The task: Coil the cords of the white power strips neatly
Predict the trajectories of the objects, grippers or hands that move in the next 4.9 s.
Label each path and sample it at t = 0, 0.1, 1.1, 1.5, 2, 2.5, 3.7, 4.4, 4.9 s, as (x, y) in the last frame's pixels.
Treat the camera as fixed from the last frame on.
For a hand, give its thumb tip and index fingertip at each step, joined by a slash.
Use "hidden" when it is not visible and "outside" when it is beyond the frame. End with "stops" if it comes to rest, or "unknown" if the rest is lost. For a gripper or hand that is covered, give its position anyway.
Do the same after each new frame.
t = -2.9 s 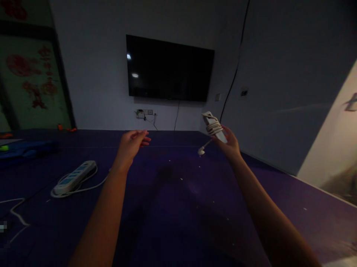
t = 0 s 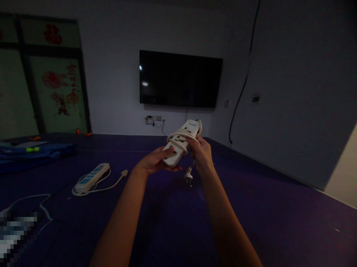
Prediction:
white power strip with white cord: (181, 143) (181, 143) (170, 162) (148, 131) (148, 140) (163, 165) (161, 138) (153, 140) (157, 164)
left hand: (175, 147)/(180, 150) (177, 149)/(179, 151) (158, 166)/(164, 142) (147, 136)/(142, 129) (148, 144)/(144, 137) (150, 165)/(158, 155) (154, 141)/(153, 136) (154, 142)/(149, 134) (151, 164)/(156, 156)

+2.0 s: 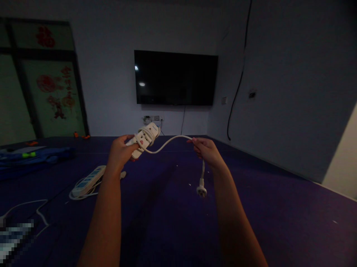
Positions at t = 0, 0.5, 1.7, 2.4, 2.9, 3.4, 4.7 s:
white power strip with white cord: (143, 140) (159, 164) (156, 138) (148, 140) (153, 165) (146, 142) (155, 140)
left hand: (144, 145)/(139, 137) (145, 165)/(153, 155) (148, 141)/(148, 136) (149, 142)/(144, 135) (146, 165)/(152, 156) (129, 147)/(135, 138) (153, 141)/(150, 136)
right hand: (192, 138)/(187, 143) (213, 135)/(208, 140) (188, 143)/(185, 147) (180, 161)/(173, 160) (205, 139)/(200, 136) (195, 159)/(191, 157) (153, 161)/(151, 163)

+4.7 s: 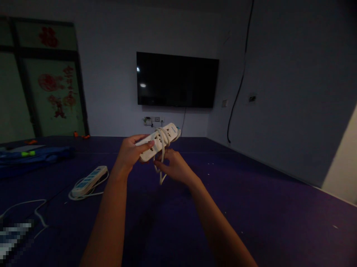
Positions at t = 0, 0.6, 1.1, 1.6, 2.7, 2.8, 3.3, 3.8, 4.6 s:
white power strip with white cord: (157, 142) (154, 150) (141, 153) (131, 136) (145, 175) (145, 178) (147, 187) (147, 189) (148, 190)
left hand: (156, 142)/(152, 137) (145, 152)/(148, 143) (141, 153)/(138, 149) (123, 139)/(123, 137) (141, 175)/(140, 173) (141, 178)/(139, 177) (140, 188)/(139, 186) (139, 192)/(135, 190) (157, 193)/(159, 178)
right hand: (155, 163)/(153, 164) (190, 150)/(189, 155) (207, 143)/(205, 143) (213, 152)/(212, 152) (244, 141)/(242, 139) (246, 140)/(243, 138) (230, 135)/(228, 132) (227, 135)/(225, 131) (211, 135)/(209, 131)

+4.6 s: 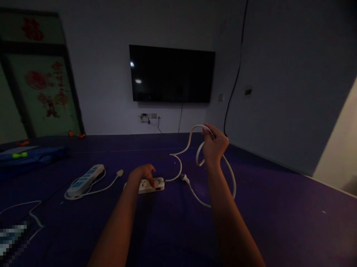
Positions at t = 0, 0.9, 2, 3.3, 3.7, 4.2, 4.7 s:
white power strip with white cord: (145, 186) (148, 205) (145, 206) (146, 206) stops
right hand: (206, 129)/(204, 125) (186, 133)/(183, 130) (171, 137)/(164, 144) (189, 130)/(186, 139) (196, 127)/(189, 130) (195, 125)/(185, 123) (174, 141)/(171, 136)

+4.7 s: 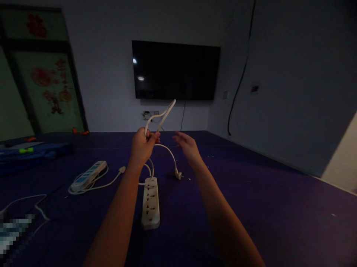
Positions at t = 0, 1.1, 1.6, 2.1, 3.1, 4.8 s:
white power strip with white cord: (151, 202) (151, 205) (167, 194) (199, 183) (208, 188) (206, 182)
left hand: (159, 133)/(150, 136) (123, 123)/(125, 128) (82, 133)/(95, 139) (98, 133)/(98, 141) (109, 127)/(110, 136) unknown

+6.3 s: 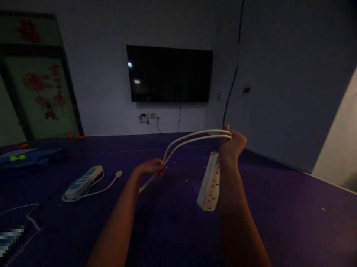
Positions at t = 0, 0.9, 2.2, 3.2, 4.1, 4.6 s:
white power strip with white cord: (210, 182) (189, 218) (172, 205) (172, 204) (171, 207) (169, 206)
left hand: (170, 168)/(163, 173) (106, 137)/(114, 148) (171, 144)/(167, 151) (183, 153)/(164, 145) (170, 144)/(155, 143) (165, 143)/(152, 142)
right hand: (226, 126)/(223, 141) (160, 147)/(159, 156) (175, 144)/(178, 148) (178, 146)/(177, 145) (166, 147)/(169, 145) (170, 147)/(166, 144)

